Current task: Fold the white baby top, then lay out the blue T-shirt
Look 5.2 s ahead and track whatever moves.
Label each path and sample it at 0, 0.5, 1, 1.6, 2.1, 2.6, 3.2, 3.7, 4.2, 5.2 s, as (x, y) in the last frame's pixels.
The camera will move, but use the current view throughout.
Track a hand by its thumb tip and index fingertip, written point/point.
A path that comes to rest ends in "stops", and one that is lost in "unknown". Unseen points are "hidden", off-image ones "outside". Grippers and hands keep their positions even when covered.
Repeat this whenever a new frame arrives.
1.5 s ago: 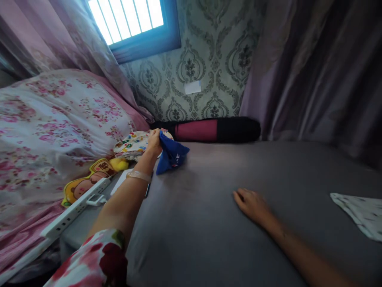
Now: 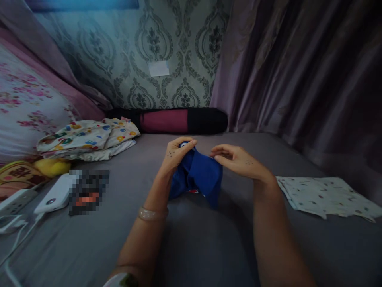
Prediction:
blue Pepsi T-shirt: (198, 175) (195, 176) (197, 176) (207, 166) (210, 164) (212, 164) (203, 171) (198, 186) (196, 140) (190, 135)
left hand: (198, 142)/(195, 143) (192, 139)/(190, 142) (196, 146)/(196, 149) (191, 146)/(190, 146) (196, 163)/(191, 154) (186, 155)/(187, 148) (177, 160)/(180, 152) (154, 145)/(155, 140) (157, 103)/(153, 102) unknown
right hand: (216, 158)/(210, 154) (198, 158)/(191, 152) (199, 155)/(197, 151) (225, 135)/(223, 136) (230, 134)/(228, 134) (235, 135)/(233, 136) (228, 140)/(226, 140) (232, 167)/(226, 159) (240, 78)/(237, 82) (264, 51)/(251, 56)

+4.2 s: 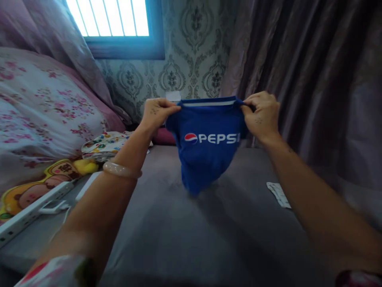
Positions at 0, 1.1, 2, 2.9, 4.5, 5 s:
blue Pepsi T-shirt: (207, 143) (203, 140) (203, 146) (200, 208) (199, 194) (199, 191)
right hand: (234, 109)/(232, 110) (244, 98)/(239, 99) (240, 105)/(233, 102) (222, 153)/(221, 154) (220, 154)/(223, 161) (223, 162)/(225, 163)

